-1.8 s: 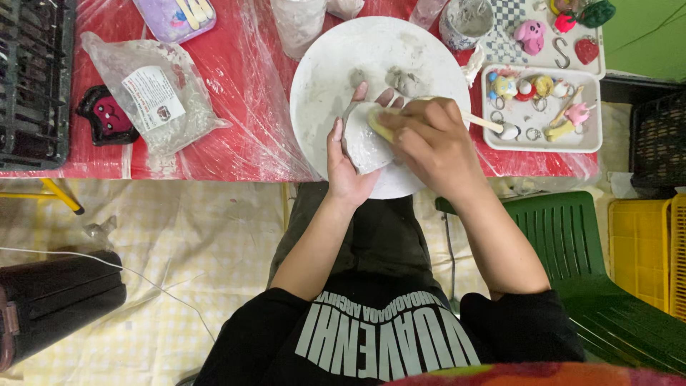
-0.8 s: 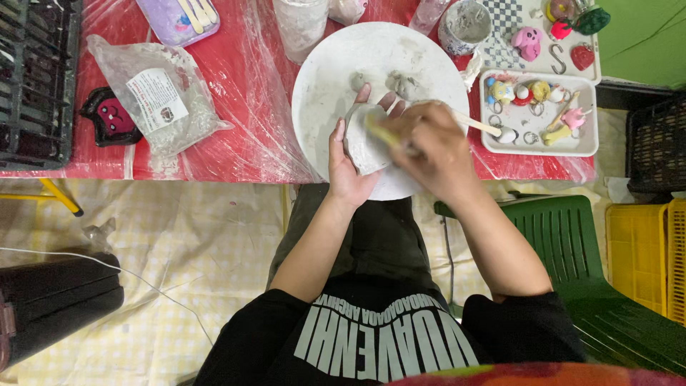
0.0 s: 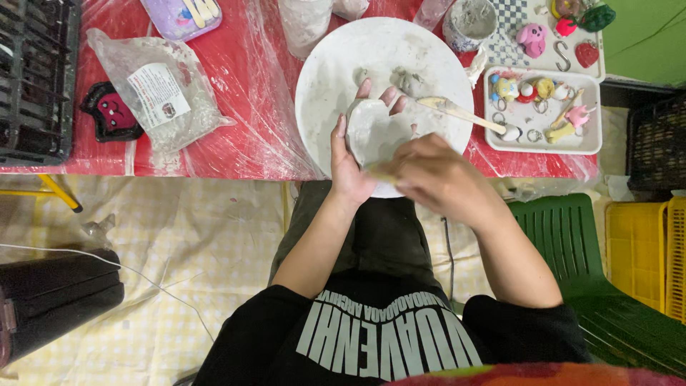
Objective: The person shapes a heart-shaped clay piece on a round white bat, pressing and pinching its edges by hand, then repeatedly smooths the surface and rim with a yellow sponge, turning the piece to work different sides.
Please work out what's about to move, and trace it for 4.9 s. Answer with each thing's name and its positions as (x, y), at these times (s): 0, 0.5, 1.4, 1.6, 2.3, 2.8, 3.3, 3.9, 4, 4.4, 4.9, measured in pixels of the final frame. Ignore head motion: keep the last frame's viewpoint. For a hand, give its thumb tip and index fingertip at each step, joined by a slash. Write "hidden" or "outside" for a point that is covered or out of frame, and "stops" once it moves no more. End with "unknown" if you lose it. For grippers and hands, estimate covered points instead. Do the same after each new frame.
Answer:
yellow sponge: (382, 174) (376, 171) (385, 147) (383, 169) (406, 154) (388, 175) (410, 153) (412, 155) (395, 168) (399, 162) (407, 160)
left hand: (340, 114)/(368, 80) (338, 114)/(367, 80) (338, 115)/(365, 81) (337, 114)/(365, 80) (335, 116)/(362, 81) (333, 118)/(360, 81) (331, 117)/(355, 82) stops
right hand: (391, 185)/(396, 177) (381, 182)/(382, 170) (387, 172)/(393, 164) (387, 179)/(398, 174) (404, 176)/(418, 176) (401, 179)/(419, 186) (403, 172)/(421, 179) (406, 173)/(420, 180) (405, 173)/(416, 178) (404, 177)/(412, 177) (413, 165)/(427, 178)

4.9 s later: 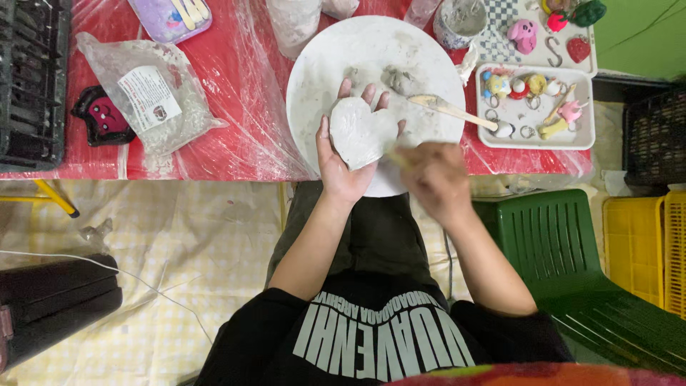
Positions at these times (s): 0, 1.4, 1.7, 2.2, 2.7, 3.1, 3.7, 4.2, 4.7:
heart-shaped clay piece: (360, 132) (363, 133) (363, 132) (364, 135) (362, 134) (362, 134) (361, 132) (366, 131) (338, 131)
yellow sponge: (401, 159) (377, 172) (371, 164) (389, 122) (382, 151) (385, 139) (378, 148) (365, 155) (455, 136)
left hand: (322, 116)/(345, 81) (325, 118)/(351, 82) (325, 118)/(352, 82) (329, 118)/(355, 82) (327, 119)/(353, 82) (327, 117)/(352, 81) (328, 117)/(353, 81) (331, 115)/(357, 81) (299, 125)/(310, 86)
right hand: (407, 164)/(421, 176) (387, 168)/(405, 172) (380, 167)/(398, 166) (396, 144)/(399, 137) (394, 153)/(407, 151) (395, 147)/(414, 152) (391, 154)/(383, 138) (375, 178)/(374, 170) (446, 142)/(468, 143)

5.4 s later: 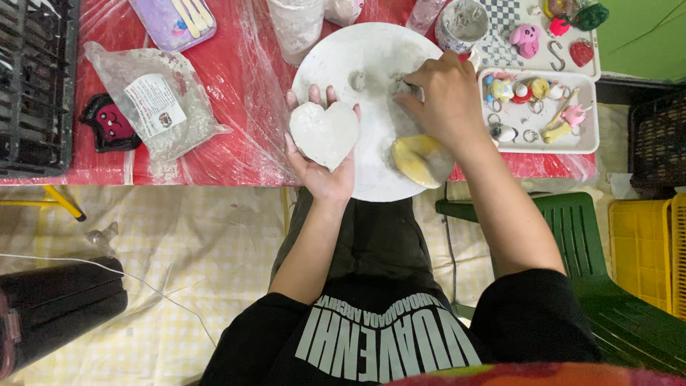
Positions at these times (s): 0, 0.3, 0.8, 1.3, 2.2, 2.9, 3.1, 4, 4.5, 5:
larger gray clay lump: (404, 87) (403, 95) (381, 82) (386, 86) (395, 93) (392, 102) (387, 96) (390, 81) stops
right hand: (400, 100)/(408, 81) (405, 113)/(397, 89) (375, 100)/(368, 75) (362, 90)/(370, 77) (391, 107)/(386, 84) (394, 110)/(396, 99) (391, 94)/(392, 89) (391, 130)/(388, 121) (386, 142)/(384, 134) (388, 131)/(385, 125)

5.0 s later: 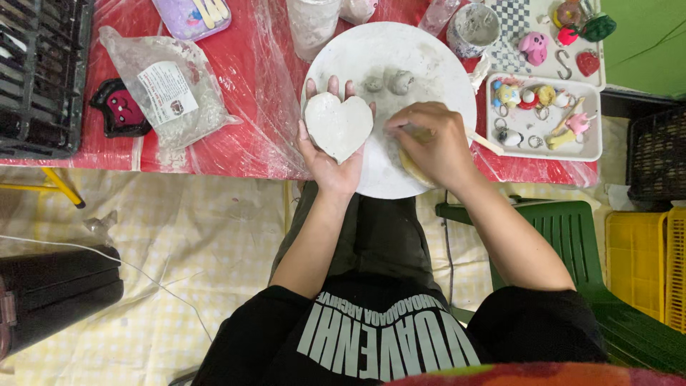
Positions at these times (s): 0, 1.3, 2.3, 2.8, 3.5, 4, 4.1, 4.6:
heart-shaped clay piece: (338, 124) (343, 123) (350, 125) (358, 123) stops
yellow sponge: (414, 163) (414, 163) (416, 161) (356, 165) (357, 161) (351, 162) (366, 143) (364, 159)
left hand: (298, 120)/(308, 82) (305, 118)/(317, 80) (311, 114)/(328, 78) (319, 111)/(343, 76) (324, 109)/(346, 74) stops
right hand: (395, 130)/(393, 124) (354, 178)/(343, 156) (412, 173)/(418, 139) (370, 173)/(358, 155) (374, 162)/(358, 146) (371, 162)/(357, 147) (370, 161)/(360, 146) (374, 165)/(368, 149)

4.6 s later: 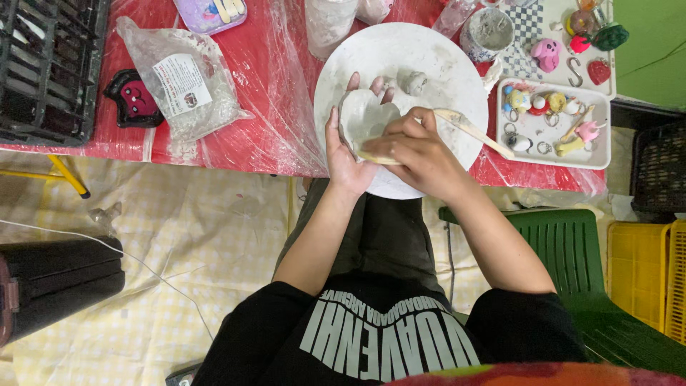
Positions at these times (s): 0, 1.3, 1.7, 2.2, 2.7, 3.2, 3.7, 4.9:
yellow sponge: (378, 157) (385, 140) (437, 133) (421, 161) (381, 151) (362, 152) (362, 155) (370, 118)
right hand: (383, 165)/(377, 148) (373, 155)/(370, 139) (423, 139)/(434, 129) (408, 160)/(424, 148) (376, 156)/(384, 150) (380, 167)/(382, 157) (380, 166)/(374, 151) (375, 132)/(376, 121)

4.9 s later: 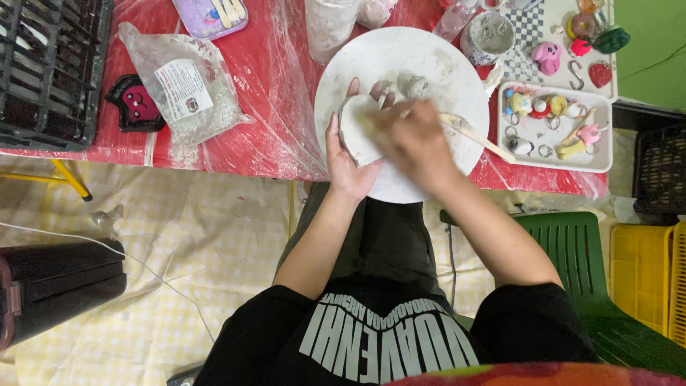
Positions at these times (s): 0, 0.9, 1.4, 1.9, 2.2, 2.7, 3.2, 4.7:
yellow sponge: (371, 122) (389, 152) (417, 142) (379, 180) (376, 158) (384, 166) (477, 183) (435, 169)
left hand: (334, 113)/(356, 80) (336, 113)/(359, 79) (339, 115)/(360, 77) (336, 116)/(354, 80) (340, 114)/(355, 79) (337, 119)/(333, 83) (393, 138)/(394, 96) (360, 171)/(367, 153)
right hand: (376, 135)/(376, 125) (391, 156)/(393, 148) (413, 154)/(417, 142) (385, 181)/(389, 172) (387, 179)/(390, 171) (403, 193)/(402, 183) (470, 180)/(485, 178) (425, 168)/(433, 161)

